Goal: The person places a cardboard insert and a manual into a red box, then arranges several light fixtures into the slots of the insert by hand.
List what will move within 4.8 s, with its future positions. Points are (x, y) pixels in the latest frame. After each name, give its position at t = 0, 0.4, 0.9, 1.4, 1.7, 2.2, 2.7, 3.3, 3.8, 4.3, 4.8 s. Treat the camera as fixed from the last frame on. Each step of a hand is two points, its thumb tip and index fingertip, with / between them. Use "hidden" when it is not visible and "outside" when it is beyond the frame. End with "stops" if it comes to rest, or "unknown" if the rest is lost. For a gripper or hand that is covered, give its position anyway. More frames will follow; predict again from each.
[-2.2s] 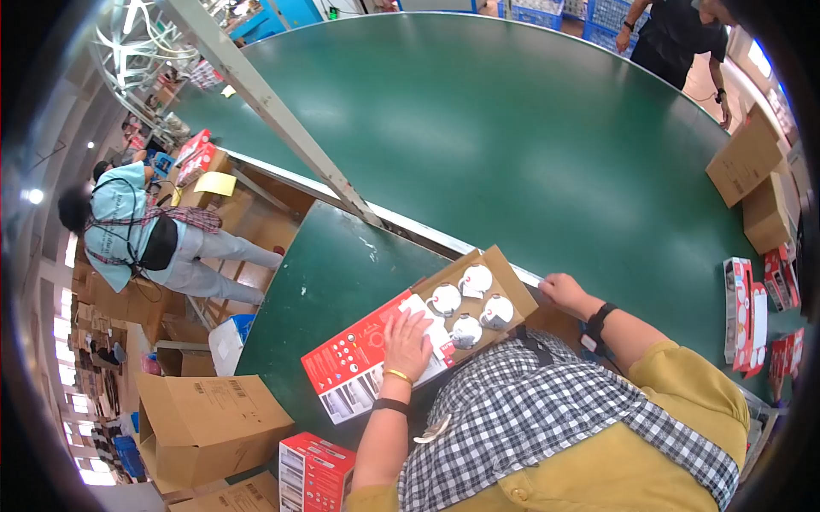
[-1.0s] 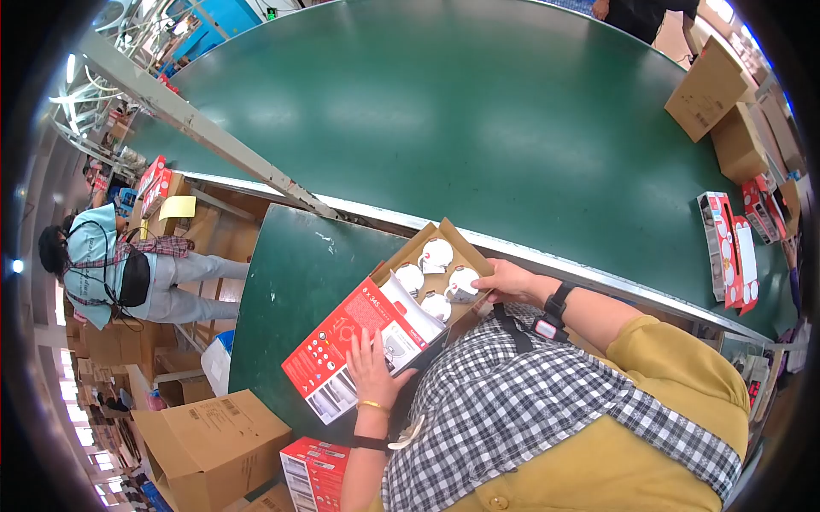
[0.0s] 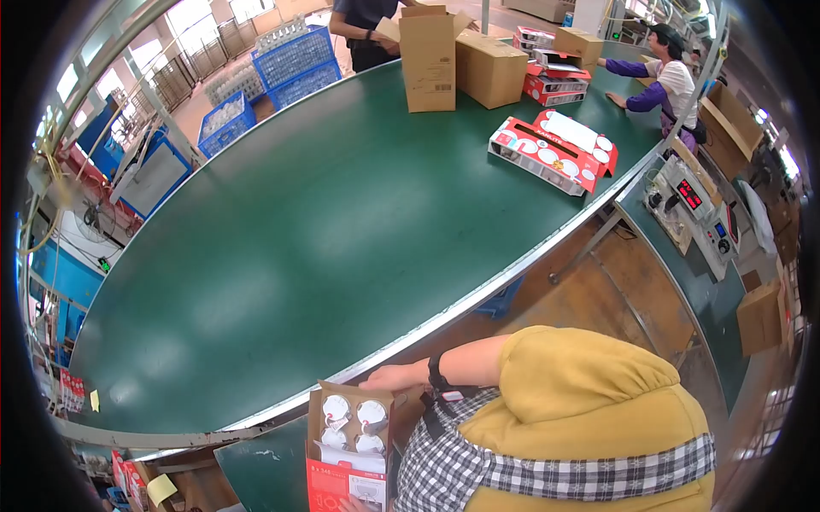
red product box: (346, 490) (347, 488) outside outside outside outside (319, 511) outside outside outside outside
cardboard insert tray of lights: (352, 425) (353, 425) (345, 427) (347, 428) (352, 425) (337, 435) (345, 424) (340, 433) (346, 438) (341, 439) (345, 434)
white paper manual: (351, 458) (351, 458) (351, 458) (351, 458) (351, 458) (343, 486) (362, 445) (362, 445) (362, 445) (349, 458) (348, 463)
left hand: (353, 511)/(340, 498) (359, 489)/(347, 476) (392, 508)/(347, 500) (365, 490)/(334, 486) (376, 452)/(352, 462) (353, 504)/(356, 504) outside outside outside (348, 432)/(312, 436) (336, 429)/(303, 427)

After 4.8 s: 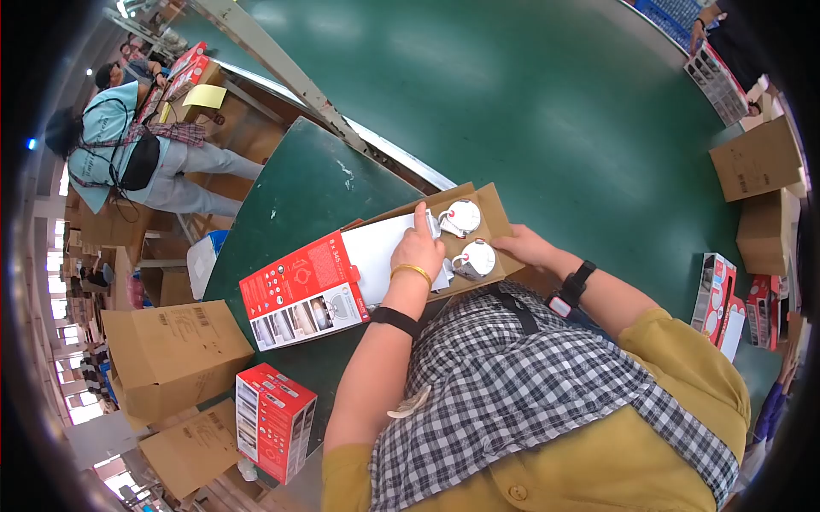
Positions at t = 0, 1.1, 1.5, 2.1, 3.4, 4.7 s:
cardboard insert tray of lights: (436, 250) (422, 260) (422, 258) (422, 258) (423, 262) (421, 271)
white paper manual: (388, 257) (324, 287) stops
round white light fixture: (433, 277) (433, 277) (437, 275) (438, 276) (436, 284) (435, 294)
left hand: (438, 240)/(417, 202) (276, 304)/(281, 293) (436, 292)/(432, 282) (433, 293)/(429, 288) (415, 313)/(412, 305) (427, 323)/(422, 315)
right hand: (492, 242)/(485, 239) (490, 244)/(482, 243) (489, 248)/(481, 244) (491, 251)/(484, 247) (508, 256)/(491, 260) (467, 299)/(458, 289)

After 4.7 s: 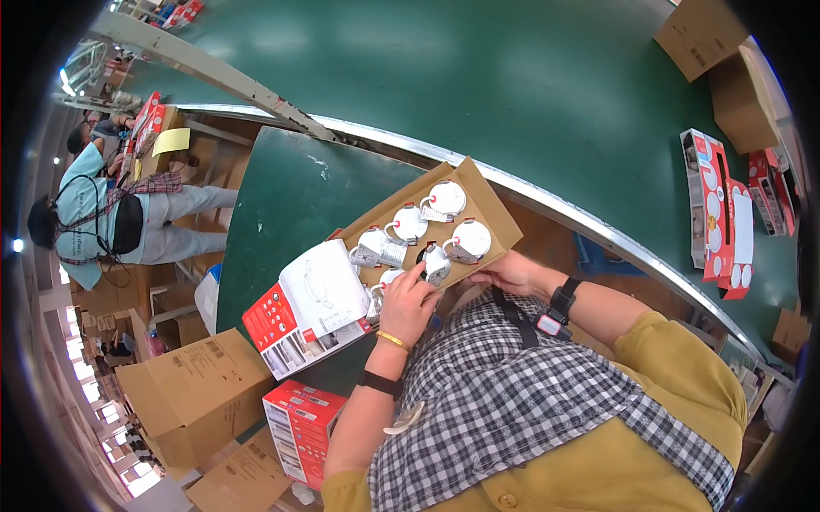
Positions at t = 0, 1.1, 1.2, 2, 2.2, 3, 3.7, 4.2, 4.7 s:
red product box: (301, 330) (301, 330) (301, 330) (297, 327) (298, 323) (266, 330) (268, 341) stops
cardboard insert tray of lights: (418, 246) (426, 250) (426, 250) (417, 250) (413, 248) (415, 235) (415, 237) (411, 229) (414, 224)
white paper manual: (324, 288) (324, 288) (324, 288) (331, 287) (333, 283) (284, 306) (284, 316) stops
left hand: (437, 298)/(430, 291) (442, 308)/(436, 302) (442, 306)/(435, 301) (368, 349)/(319, 316) (363, 341)/(313, 313) (317, 334)/(275, 320) (381, 308)/(370, 303) (381, 309)/(377, 304) (384, 304)/(387, 303)
right hand: (474, 262)/(462, 254) (472, 269)/(463, 260) (471, 268)/(462, 259) (473, 276)/(460, 264) (469, 261)/(458, 249) (488, 236)/(481, 231) (484, 229)/(473, 216) (474, 211)/(462, 201) (476, 209)/(468, 203)

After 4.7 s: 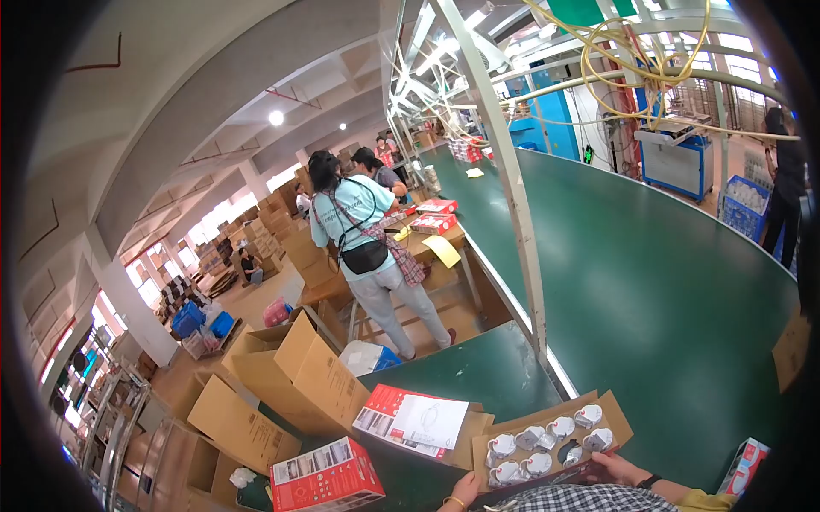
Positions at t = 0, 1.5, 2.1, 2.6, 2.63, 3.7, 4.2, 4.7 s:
right hand: (594, 457)/(590, 453) (592, 456)/(587, 454) (592, 456)/(589, 454) (592, 457)/(589, 453) (592, 457)/(589, 454) (592, 457)/(588, 456) (590, 463)/(589, 459) (588, 476)/(582, 473)

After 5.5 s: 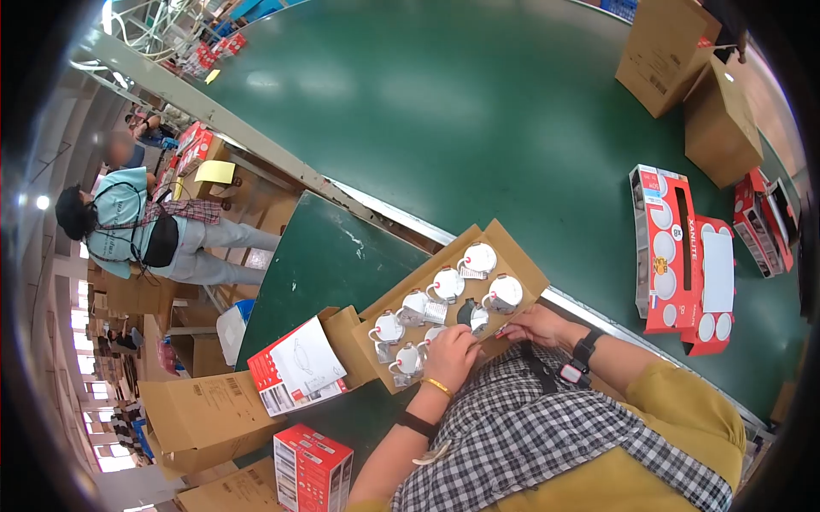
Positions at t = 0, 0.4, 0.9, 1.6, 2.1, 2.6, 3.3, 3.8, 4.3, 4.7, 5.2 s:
round white light fixture: (475, 316) (475, 321) (479, 323) (523, 339) (477, 332) (474, 319) (479, 313) (476, 316) (484, 318) (487, 317) (493, 318)
left hand: (480, 348)/(473, 340) (478, 354)/(472, 349) (476, 353)/(472, 349) (477, 352)/(473, 344) (485, 352)/(465, 312) (469, 340)/(464, 302) (476, 338)/(464, 300) (473, 339)/(457, 304) (479, 342)/(470, 305) (479, 341)/(474, 304) (485, 343)/(485, 303)
right hand: (508, 318)/(499, 318) (504, 316)/(495, 311) (511, 316)/(503, 313) (550, 329)/(539, 329) (498, 331)/(495, 331) (550, 303)/(549, 291) (546, 303)/(538, 294) (537, 300)/(521, 299) (543, 305)/(526, 305) stops

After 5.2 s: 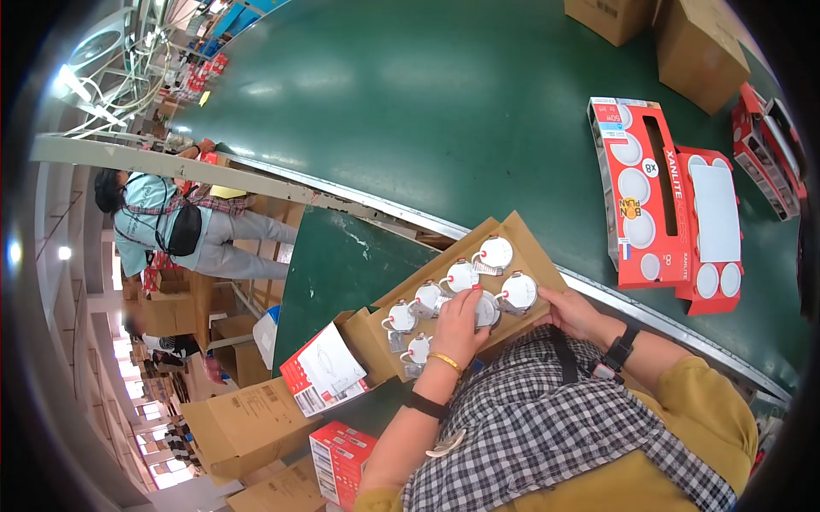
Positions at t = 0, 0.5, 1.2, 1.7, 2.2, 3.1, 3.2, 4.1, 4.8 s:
cardboard insert tray of lights: (461, 301) (462, 304) (461, 304) (464, 305) (463, 306) (469, 308) (470, 311) (471, 315) (472, 317)
round white light fixture: (482, 308) (487, 316) (485, 318) (491, 326) (492, 326) (493, 329) (494, 330) (496, 338) (499, 338)
left hand: (485, 328)/(479, 291) (492, 336)/(482, 296) (491, 335)/(487, 304) (487, 344)/(495, 316) (493, 344)/(493, 312) (485, 346)/(481, 313) (486, 347)/(481, 315) (494, 356)/(494, 318) (499, 356)/(490, 320)
right hand: (540, 286)/(527, 284) (543, 290)/(530, 286) (542, 298)/(531, 294) (544, 298)/(533, 291) (544, 297)/(533, 295) (548, 293)/(540, 297) (548, 295)/(541, 300) (554, 302)/(546, 301) (556, 305)/(546, 297)

